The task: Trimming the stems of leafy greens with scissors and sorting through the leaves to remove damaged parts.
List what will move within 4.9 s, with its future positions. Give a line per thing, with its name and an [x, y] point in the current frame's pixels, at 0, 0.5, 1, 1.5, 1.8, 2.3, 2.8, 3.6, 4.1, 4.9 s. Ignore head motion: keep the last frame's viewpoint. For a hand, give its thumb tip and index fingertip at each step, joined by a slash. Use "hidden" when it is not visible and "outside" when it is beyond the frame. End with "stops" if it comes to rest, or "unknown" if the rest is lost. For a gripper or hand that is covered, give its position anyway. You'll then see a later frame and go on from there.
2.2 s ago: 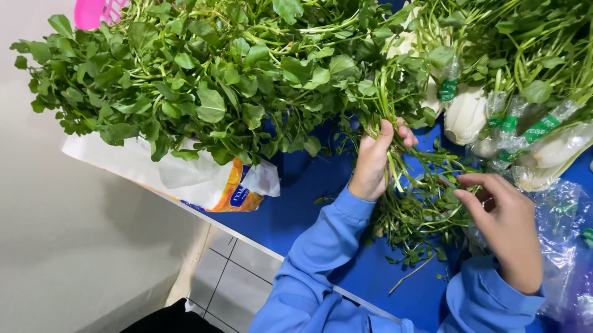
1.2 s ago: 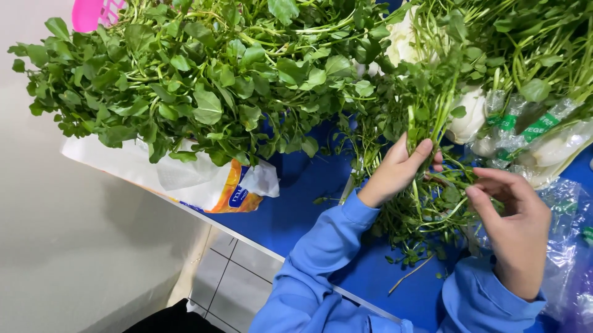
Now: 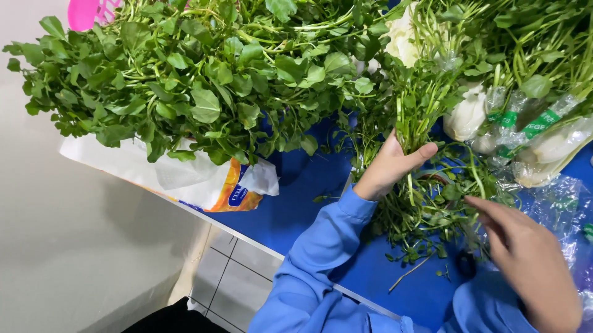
bunch of watercress: [417, 116] [426, 118] [427, 118] [455, 131] [464, 142] [444, 124] [414, 113] [403, 110] [426, 117] [440, 125]
left hand: [433, 146]/[427, 118] [448, 158]/[445, 148] [448, 155]/[451, 148] [463, 178]/[464, 174] [465, 188]/[466, 181] [450, 163]/[455, 165] [431, 138]/[437, 147] [419, 132]/[425, 141] [441, 150]/[446, 155] [451, 158]/[460, 157]
right hand: [487, 227]/[468, 199] [569, 205]/[575, 190] [470, 199]/[481, 187] [481, 179]/[482, 169] [481, 174]/[482, 173] [495, 186]/[491, 183] [440, 195]/[439, 186] [453, 191]/[457, 178] [451, 175]/[447, 168] [464, 169]/[474, 158]

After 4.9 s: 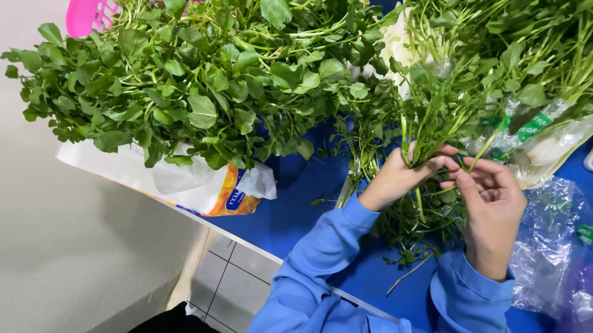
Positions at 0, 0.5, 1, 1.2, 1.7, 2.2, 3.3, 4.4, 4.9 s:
bunch of watercress: [434, 128] [408, 116] [438, 130] [451, 138] [440, 138] [434, 130] [408, 119] [412, 121] [415, 121]
long watercress sprig: [486, 146] [561, 166] [560, 189] [507, 159] [488, 146] [470, 137] hidden hidden hidden
left hand: [444, 160]/[453, 160] [428, 142]/[438, 141] [452, 167]/[457, 172] [458, 174]/[462, 174] [460, 173]/[467, 169] [453, 168]/[463, 156] [431, 149]/[438, 145] [435, 154]/[441, 148] [437, 155]/[442, 149]
right hand: [457, 171]/[466, 161] [523, 171]/[544, 173] [540, 196]/[556, 185] [471, 183]/[486, 174] [465, 169]/[482, 167] [457, 170]/[476, 159] [428, 195]/[430, 182] [433, 195]/[433, 185] [431, 195]/[425, 182]

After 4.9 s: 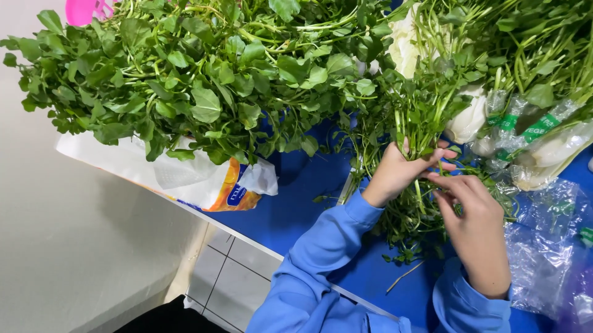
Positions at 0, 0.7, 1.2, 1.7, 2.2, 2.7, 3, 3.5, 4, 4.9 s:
bunch of watercress: [422, 118] [409, 116] [406, 114] [414, 116] [414, 117] [408, 115] [399, 114] [399, 114] [396, 114] [388, 111]
left hand: [444, 153]/[448, 147] [433, 145]/[437, 140] [429, 143]/[433, 137] [436, 150]/[443, 143] [438, 152]/[445, 146] [430, 147]/[438, 142] [419, 141]/[429, 135] [420, 139]/[427, 134] [415, 137]/[423, 130] [410, 134]/[417, 130]
right hand: [436, 194]/[431, 181] [492, 189]/[494, 188] [566, 195]/[564, 198] [485, 195]/[482, 184] [433, 187]/[434, 191] [450, 187]/[447, 194] [499, 190]/[490, 191] [425, 203]/[430, 193] [432, 191]/[433, 190] [473, 178]/[472, 180]

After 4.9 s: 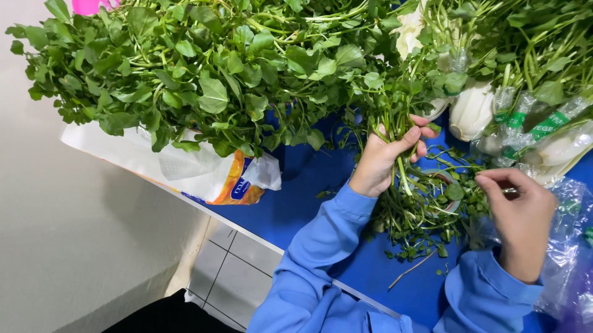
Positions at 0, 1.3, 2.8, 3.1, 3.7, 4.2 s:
bunch of watercress: [397, 105] [410, 106] [406, 109] stops
black-handled scissors: [479, 247] [479, 247] [446, 226] [445, 222] [447, 220] [450, 214]
left hand: [418, 129]/[426, 125] [431, 131]/[439, 126] stops
right hand: [481, 174]/[480, 177] [548, 223]/[576, 204] [428, 242]/[454, 217] [429, 233]/[455, 209] [431, 233]/[457, 208] [441, 230]/[457, 202]

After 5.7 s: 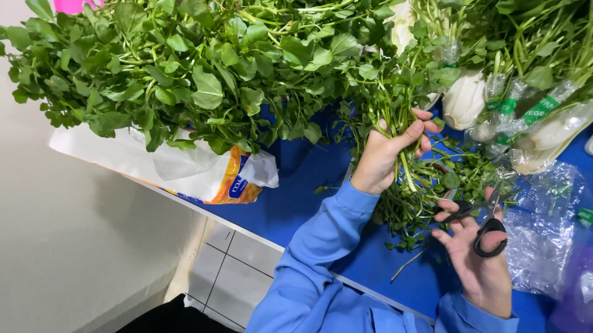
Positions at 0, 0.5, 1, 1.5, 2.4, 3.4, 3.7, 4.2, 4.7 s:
bunch of watercress: [397, 100] [405, 103] [405, 102] [409, 104] [405, 105] [442, 124] [449, 123] [448, 123] [436, 117]
black-handled scissors: [482, 215] [523, 223] [504, 218] [496, 215] [505, 213] stops
left hand: [421, 124]/[428, 119] [427, 127]/[436, 122] [427, 128]/[436, 125] [428, 128]/[439, 124] [426, 129]/[435, 125] [464, 159]/[467, 161] [463, 158]/[464, 175] [466, 160]/[469, 163] [460, 151]/[459, 154]
right hand: [489, 229]/[487, 192] [501, 223]/[531, 208] [494, 229]/[530, 211] [493, 220]/[511, 210] [436, 189]/[437, 190] [489, 179]/[498, 179] [464, 184]/[468, 183] [450, 183]/[456, 175] [450, 178]/[460, 172]

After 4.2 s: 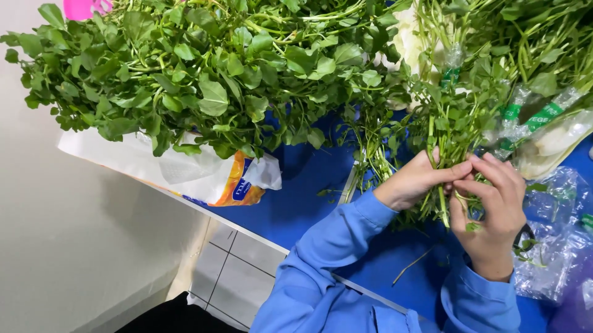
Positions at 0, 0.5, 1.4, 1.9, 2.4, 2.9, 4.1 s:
bunch of watercress: [452, 130] [441, 124] [432, 119] [436, 121] [440, 118] [443, 121] [434, 120]
left hand: [470, 167]/[473, 169] [464, 158]/[463, 161] [451, 151]/[459, 152] [452, 160]/[466, 149] [450, 155]/[459, 153] [456, 158]/[463, 155] [461, 157]/[459, 146]
right hand: [454, 190]/[460, 182] [454, 184]/[463, 179] [477, 188]/[479, 192] [464, 205]/[467, 193] [540, 215]/[553, 215] [504, 221]/[510, 228] [515, 181]/[509, 179]

